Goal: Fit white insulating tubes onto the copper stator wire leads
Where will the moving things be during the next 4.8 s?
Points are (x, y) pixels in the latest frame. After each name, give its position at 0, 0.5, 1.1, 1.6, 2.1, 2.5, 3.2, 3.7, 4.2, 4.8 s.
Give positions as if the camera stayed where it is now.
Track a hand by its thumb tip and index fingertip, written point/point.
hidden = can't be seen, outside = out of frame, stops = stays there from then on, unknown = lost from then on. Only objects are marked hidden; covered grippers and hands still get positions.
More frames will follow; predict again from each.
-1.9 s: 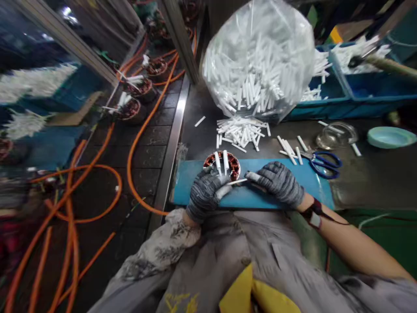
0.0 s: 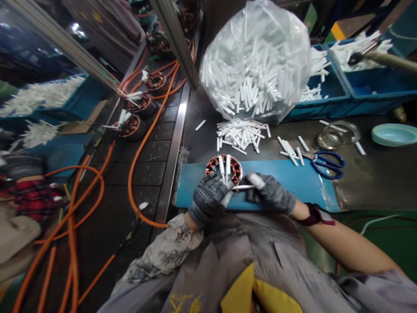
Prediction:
copper-wound stator with orange cable: (224, 172) (162, 194) (67, 287) stops
copper-wound stator with orange cable: (129, 126) (129, 126) (129, 126) (121, 136) (172, 169) (219, 187) (225, 190) (226, 190) (223, 187) (225, 186)
white insulating tube: (244, 187) (212, 175) (158, 226) (93, 288) stops
left hand: (229, 190)/(232, 184) (198, 196)/(196, 177) (126, 167)/(107, 162) (145, 125)/(132, 133) (180, 161)/(174, 161) (220, 207)/(207, 167) (170, 159)/(171, 152) (238, 181)/(236, 171) unknown
right hand: (249, 171)/(245, 189) (264, 180)/(258, 184) (265, 179)/(258, 187) (263, 180)/(256, 186) (260, 179)/(254, 186) (246, 191)/(232, 181) (247, 172)/(238, 167) (249, 179)/(243, 172) (228, 202)/(231, 204) (232, 206)/(232, 200)

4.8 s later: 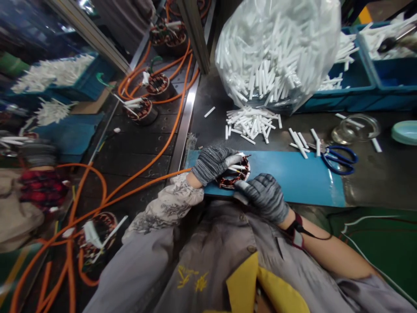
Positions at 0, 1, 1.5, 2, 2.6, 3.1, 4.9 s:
copper-wound stator with orange cable: (233, 171) (234, 171) (231, 170) (231, 172) (232, 177) (237, 175) (226, 163)
left hand: (240, 156)/(240, 155) (237, 160)/(239, 163) (229, 166)/(227, 172) unknown
right hand: (239, 192)/(239, 186) (251, 158)/(239, 153) (238, 168)/(228, 167) (234, 168)/(229, 167) (249, 170)/(250, 164) (258, 166)/(257, 161) unknown

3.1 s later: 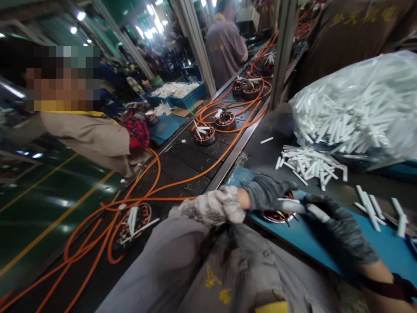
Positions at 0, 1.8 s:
copper-wound stator with orange cable: (279, 205) (270, 189)
left hand: (292, 212)/(292, 191) (277, 207)/(285, 199)

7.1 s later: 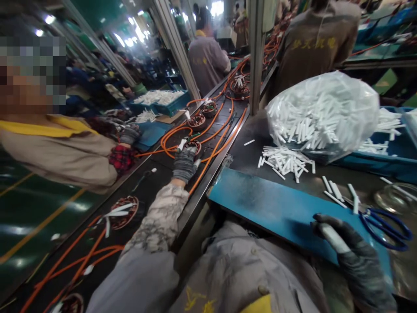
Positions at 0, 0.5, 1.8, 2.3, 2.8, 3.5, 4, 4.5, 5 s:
copper-wound stator with orange cable and green wire: (191, 148) hidden (254, 174) (248, 177) (250, 188) (252, 189) stops
right hand: (322, 229)/(319, 220) (300, 230)/(296, 221) outside/(409, 239) unknown

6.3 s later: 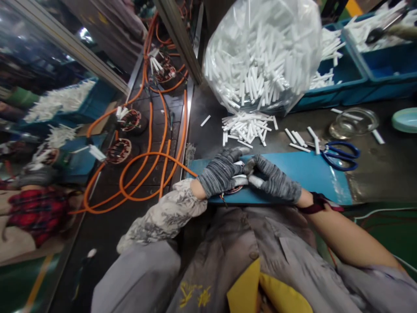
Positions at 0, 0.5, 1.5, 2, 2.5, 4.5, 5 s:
copper-wound stator with orange cable and green wire: (233, 176) (230, 174) (225, 165) (225, 165) (225, 164) hidden hidden
copper-wound stator with orange cable: (130, 120) (130, 120) (130, 120) (130, 120) (130, 120) hidden (114, 147)
left hand: (245, 183)/(248, 168) (210, 192)/(220, 169) (234, 180)/(233, 171) (234, 180)/(236, 173) (231, 182)/(234, 174) unknown
right hand: (249, 176)/(247, 172) (297, 147)/(298, 146) (249, 183)/(245, 177) (242, 177)/(241, 181) (236, 172)/(240, 193) (268, 183)/(263, 181) (271, 187)/(260, 186)

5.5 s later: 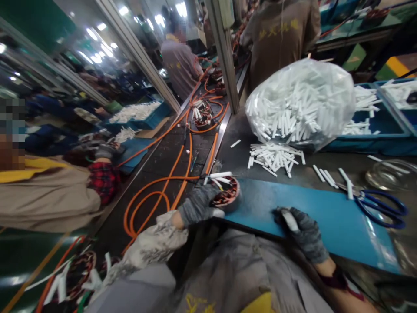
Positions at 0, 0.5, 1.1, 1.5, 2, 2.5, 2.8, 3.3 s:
copper-wound stator with orange cable: (223, 191) (261, 204) (252, 203) (253, 204) (253, 204) (254, 200) (254, 203) (250, 206)
left hand: (225, 209)/(226, 192) (260, 203)/(258, 189) (251, 199)/(249, 202) (259, 203)/(249, 203) (264, 197)/(260, 182) (259, 202)/(259, 189) (258, 202)/(257, 195) (254, 204)/(259, 199)
right hand: (285, 213)/(277, 212) (277, 206)/(265, 193) (253, 199)/(251, 200) (258, 204)/(256, 202) (272, 221)/(264, 209) (263, 204)/(260, 199) (261, 208)/(256, 201) (257, 206)/(253, 202)

